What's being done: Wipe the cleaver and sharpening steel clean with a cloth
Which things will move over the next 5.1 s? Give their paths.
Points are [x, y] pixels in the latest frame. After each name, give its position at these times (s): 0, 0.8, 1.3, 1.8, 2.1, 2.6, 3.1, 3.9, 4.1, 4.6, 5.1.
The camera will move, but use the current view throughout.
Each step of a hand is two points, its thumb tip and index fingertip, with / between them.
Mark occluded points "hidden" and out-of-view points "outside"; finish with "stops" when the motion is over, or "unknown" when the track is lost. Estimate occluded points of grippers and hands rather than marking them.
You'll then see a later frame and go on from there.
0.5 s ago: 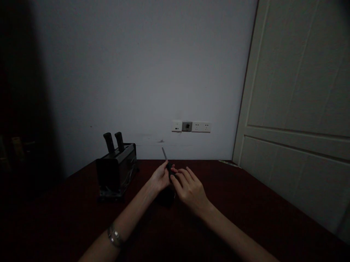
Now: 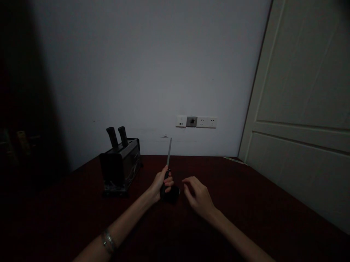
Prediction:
sharpening steel with black handle: [167, 166] [173, 172] [174, 173] [172, 171] [172, 170] [171, 171] [171, 171] [177, 175] [180, 178] [182, 176] [179, 172]
black cloth with white edge: [173, 194] [166, 178] [177, 167] [176, 168] [174, 167] [168, 168] [169, 166] [177, 150] [181, 145] [185, 137] [186, 153]
left hand: [167, 165]/[170, 174] [174, 176]/[177, 186] [174, 176]/[177, 186] [173, 174]/[177, 185] [172, 173]/[176, 183] [172, 174]/[175, 184] [172, 174]/[175, 184] [178, 179]/[181, 190] [180, 182]/[183, 194] [182, 184]/[183, 195] [179, 179]/[182, 190]
right hand: [187, 187]/[181, 185] [173, 182]/[173, 181] [180, 166]/[177, 164] [182, 161]/[181, 164] [181, 170]/[180, 167] [171, 174]/[171, 170] [170, 170]/[170, 166] [179, 152]/[178, 150] [183, 147]/[183, 146] [187, 138]/[188, 136] [188, 154]/[187, 151]

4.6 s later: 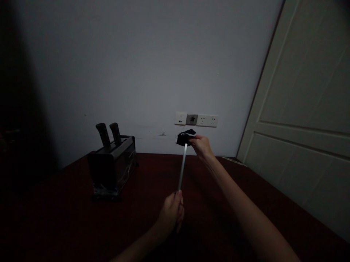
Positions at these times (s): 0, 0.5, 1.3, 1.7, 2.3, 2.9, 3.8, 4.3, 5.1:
sharpening steel with black handle: [180, 182] [178, 178] [182, 178] [181, 178] [178, 180] [178, 180] [177, 179] [170, 176] [172, 171]
black cloth with white edge: [185, 138] [186, 156] [180, 184] [180, 183] [181, 163] [183, 140] [193, 175] [189, 187] [196, 192]
left hand: [181, 192]/[182, 203] [178, 186]/[180, 198] [184, 194]/[182, 203] [182, 193]/[180, 206] [180, 191]/[178, 200] [180, 191]/[177, 200] [178, 189]/[182, 196] [174, 183]/[177, 188] [176, 185]/[178, 188]
right hand: [188, 139]/[188, 137] [189, 157]/[187, 154] [179, 193]/[177, 183] [177, 187]/[179, 179] [178, 164]/[179, 160] [182, 139]/[183, 140] [194, 178]/[191, 173] [185, 192]/[188, 181] [179, 187]/[173, 192]

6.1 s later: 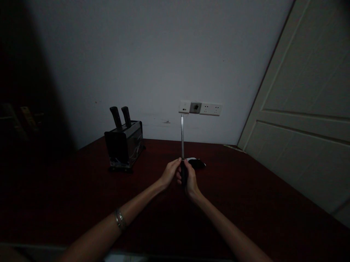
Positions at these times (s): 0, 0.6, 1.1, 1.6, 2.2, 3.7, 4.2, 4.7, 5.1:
sharpening steel with black handle: [183, 152] [195, 152] [194, 153] [191, 155] [187, 156] [184, 163] [180, 161] [187, 154] [187, 155]
black cloth with white edge: [196, 163] [196, 163] hidden hidden [181, 157] [184, 149] [180, 147] [176, 145] [191, 154]
left hand: [181, 159]/[185, 165] [172, 156]/[179, 161] unknown
right hand: [185, 160]/[181, 168] [196, 154]/[191, 165] [196, 153]/[193, 166] [193, 155]/[191, 167] [189, 158]/[187, 170] [186, 163]/[184, 174] [182, 164]/[180, 177] [190, 156]/[186, 170] [189, 157]/[186, 170]

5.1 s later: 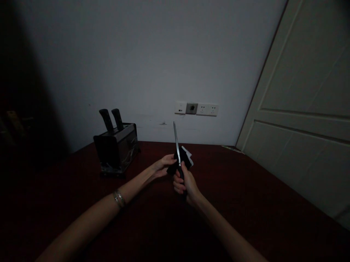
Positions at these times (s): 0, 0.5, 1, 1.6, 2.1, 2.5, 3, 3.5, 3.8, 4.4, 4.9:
sharpening steel with black handle: [179, 159] [176, 162] [177, 163] [173, 164] [174, 147] [182, 144] [176, 144] [175, 145] [174, 143] [177, 144] [181, 142]
black cloth with white edge: [182, 159] [179, 163] [178, 154] [170, 136] [162, 133] [166, 142] [170, 154] [179, 156] [177, 156] stops
left hand: [178, 161]/[181, 160] [181, 161]/[181, 161] [180, 149]/[179, 150] [168, 127]/[169, 129] [162, 128]/[161, 130] [166, 143]/[166, 140] [170, 157]/[174, 152] [174, 161]/[179, 156] [172, 159]/[177, 155] [167, 157]/[175, 150] [168, 156]/[177, 154]
right hand: [182, 161]/[179, 175] [178, 164]/[176, 179] [179, 165]/[177, 180] [175, 167]/[173, 182] [172, 162]/[169, 167] [178, 157]/[176, 160] [176, 162]/[174, 162] [177, 164]/[175, 156] [175, 162]/[173, 155] [176, 161]/[175, 165] [180, 159]/[176, 162]

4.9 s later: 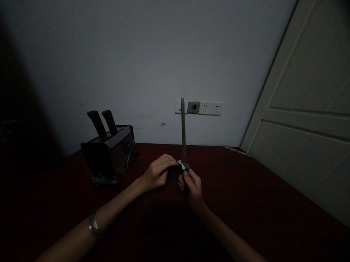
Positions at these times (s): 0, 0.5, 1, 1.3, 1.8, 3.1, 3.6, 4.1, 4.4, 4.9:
sharpening steel with black handle: [184, 150] [172, 154] [175, 152] [176, 152] [176, 153] [174, 152] [179, 153] [177, 152] [178, 153] [180, 153]
black cloth with white edge: [178, 167] [163, 159] [179, 171] [171, 170] [172, 173] [173, 171] [169, 170] [182, 171] [176, 173] [178, 173]
left hand: [169, 168]/[180, 166] [163, 160]/[169, 155] [172, 175]/[182, 171] [170, 170]/[176, 168] [170, 172]/[176, 169] [172, 172]/[179, 168] [170, 168]/[173, 166] [175, 176]/[182, 169] [174, 173]/[181, 170] [172, 171]/[183, 168]
right hand: [184, 172]/[179, 174] [176, 175]/[180, 176] [179, 173]/[180, 172] [181, 171]/[179, 176] [180, 174]/[178, 178] [176, 172]/[178, 173] [184, 172]/[177, 177] [176, 178]/[176, 180] [176, 178]/[177, 179] [177, 175]/[184, 175]

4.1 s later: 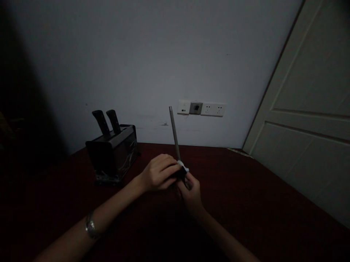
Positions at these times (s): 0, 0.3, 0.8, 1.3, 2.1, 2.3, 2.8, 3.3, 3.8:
black cloth with white edge: [182, 171] [176, 172] [178, 172] [170, 169] [178, 177] [174, 177] [170, 171] [163, 161] [170, 173]
left hand: [175, 176]/[182, 169] [174, 173]/[181, 170] [172, 171]/[183, 168] [171, 169]/[177, 168] [172, 177]/[183, 173] [173, 176]/[179, 172] [173, 171]/[176, 168] [166, 160]/[168, 158] [170, 173]/[176, 169]
right hand: [176, 178]/[176, 180] [176, 177]/[177, 178] [177, 175]/[184, 175] [178, 175]/[183, 175] [178, 176]/[176, 170] [181, 175]/[178, 179] [183, 175]/[181, 184] [179, 176]/[180, 175] [181, 173]/[182, 175]

